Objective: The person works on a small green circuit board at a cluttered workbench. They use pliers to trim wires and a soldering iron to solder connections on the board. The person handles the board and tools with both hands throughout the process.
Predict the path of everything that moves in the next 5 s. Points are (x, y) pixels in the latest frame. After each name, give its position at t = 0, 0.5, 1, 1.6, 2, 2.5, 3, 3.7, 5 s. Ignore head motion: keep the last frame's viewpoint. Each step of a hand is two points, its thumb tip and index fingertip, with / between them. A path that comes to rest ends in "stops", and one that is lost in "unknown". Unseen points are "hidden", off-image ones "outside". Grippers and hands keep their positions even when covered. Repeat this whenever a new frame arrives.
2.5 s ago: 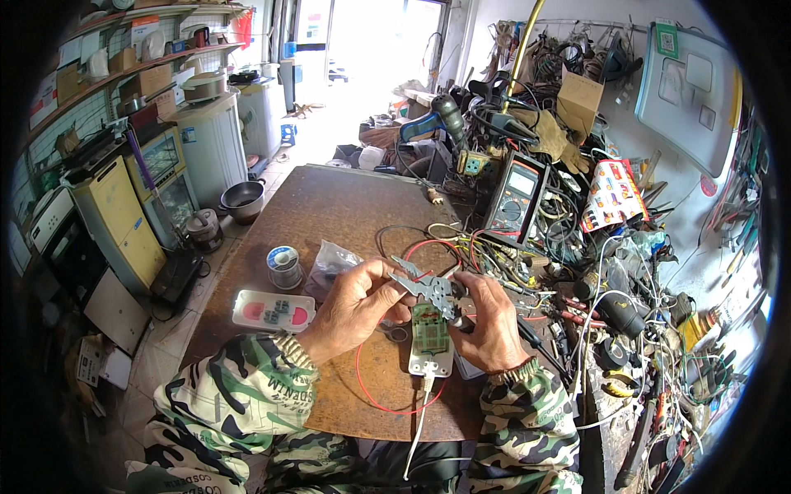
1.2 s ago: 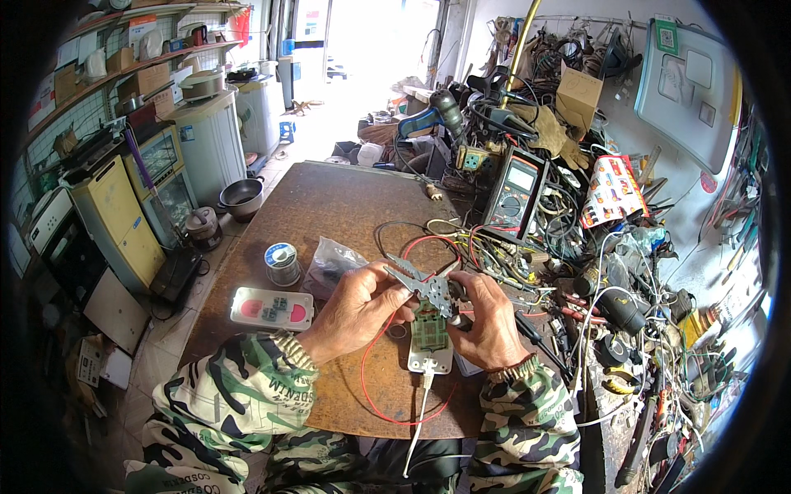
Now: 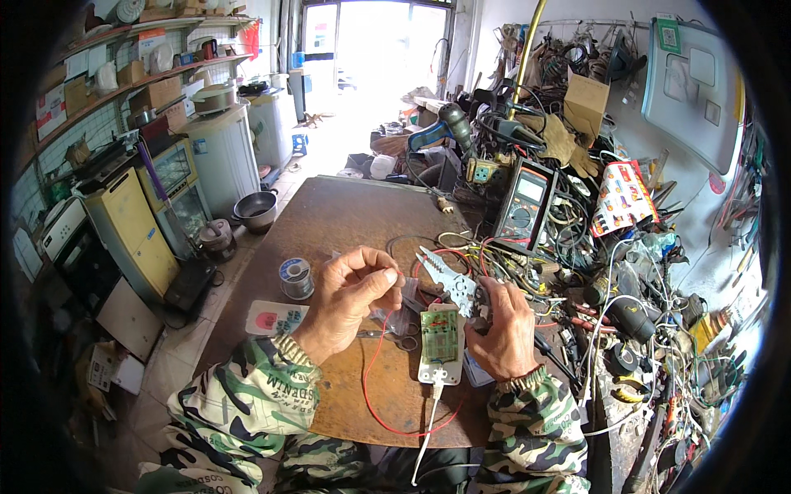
metal wire stripper pliers: (462, 293) (449, 301) (446, 304) (448, 304) (447, 304) (446, 305) (444, 305) (444, 305) (565, 272)
short thin red wire: (399, 274) (400, 271) (399, 282) (397, 278) (397, 281) (399, 278) hidden hidden (408, 288)
left hand: (389, 272)/(393, 271) (384, 272)/(396, 268) (394, 286)/(406, 278) (389, 283)/(398, 272) (391, 284)/(400, 275) (393, 285)/(403, 275) (392, 284)/(401, 274) (395, 284)/(403, 274) (401, 291)/(403, 295)
right hand: (470, 320)/(485, 280) (462, 332)/(473, 284) (458, 334)/(469, 285) (460, 334)/(470, 285) (461, 333)/(468, 286) (460, 333)/(467, 289) (460, 335)/(467, 289) (461, 334)/(468, 288) (542, 288)/(545, 271)

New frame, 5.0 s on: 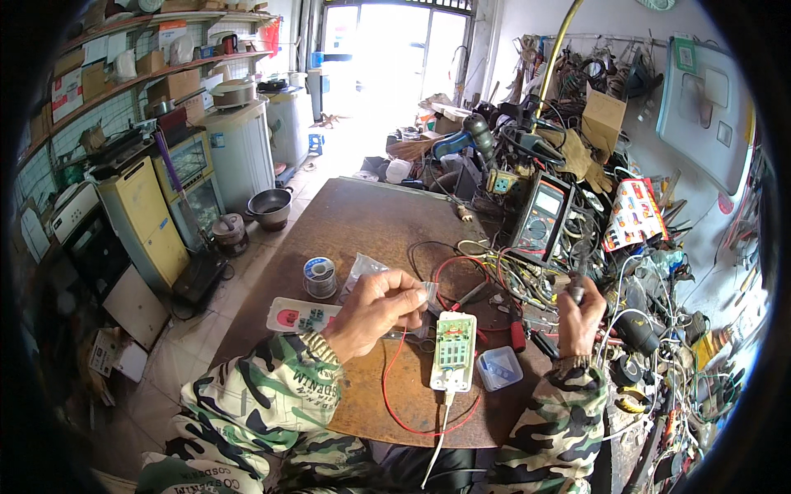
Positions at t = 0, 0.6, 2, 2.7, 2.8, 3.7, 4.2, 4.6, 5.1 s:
metal wire stripper pliers: (577, 282) (514, 302) stops
short thin red wire: (428, 291) (443, 307) (459, 318) (457, 320) (458, 321) (458, 329) (457, 328) (456, 326) (458, 333)
left hand: (421, 294)/(423, 298) (432, 308)/(436, 303) (446, 324)/(447, 315) (450, 327)/(449, 317) (450, 328)/(450, 317) (448, 336)/(450, 326) (448, 336)/(452, 322) (444, 333)/(445, 322) (444, 337)/(451, 328)
right hand: (552, 297)/(556, 280) (494, 312)/(505, 294) (468, 326)/(469, 318) (464, 330)/(466, 322) (464, 330)/(467, 324) (463, 336)/(468, 329) (464, 335)/(467, 330) (463, 337)/(465, 333) (464, 341)/(466, 336)

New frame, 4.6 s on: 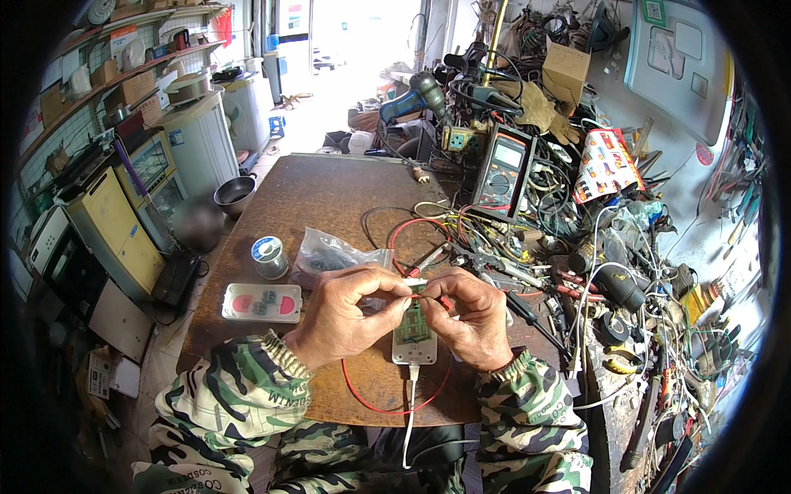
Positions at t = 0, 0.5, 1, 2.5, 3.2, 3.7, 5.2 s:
left hand: (404, 303)/(403, 292) (404, 308)/(409, 297) (401, 310)/(408, 301) (403, 304)/(404, 295) (413, 314)/(415, 302) (404, 302)/(407, 292) (405, 301)/(409, 292)

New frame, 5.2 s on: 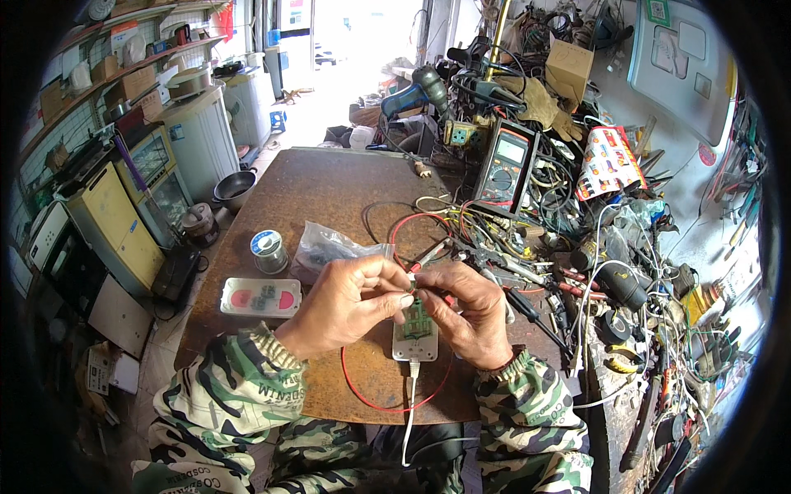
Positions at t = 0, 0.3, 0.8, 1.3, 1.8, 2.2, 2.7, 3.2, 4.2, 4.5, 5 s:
left hand: (406, 297)/(410, 287) (406, 299)/(410, 297) (398, 284)/(409, 290) (405, 300)/(406, 301) (406, 301)/(402, 314) (412, 306)/(408, 320) (415, 308)/(411, 318) (404, 297)/(402, 303) (405, 305)/(411, 299) (408, 301)/(408, 302) (406, 299)/(404, 303)
right hand: (420, 296)/(421, 285) (421, 305)/(423, 292) (424, 307)/(427, 299) (425, 306)/(428, 297) (421, 314)/(425, 302) (424, 310)/(430, 298) (426, 308)/(430, 298) (422, 299)/(424, 291) (429, 293)/(428, 295) (425, 295)/(426, 299) (417, 302)/(418, 301)

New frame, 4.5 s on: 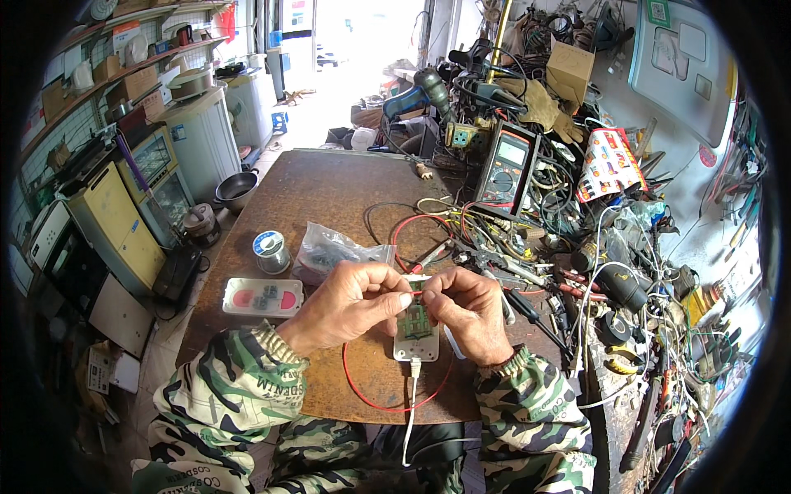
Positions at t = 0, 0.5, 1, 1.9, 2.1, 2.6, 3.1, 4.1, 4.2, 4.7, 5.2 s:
right hand: (426, 296)/(427, 300) (418, 302)/(420, 301) (417, 309)/(418, 306) (422, 307)/(426, 301) (422, 311)/(426, 305) (420, 309)/(423, 301) (420, 314)/(425, 310) (424, 302)/(425, 299) stops

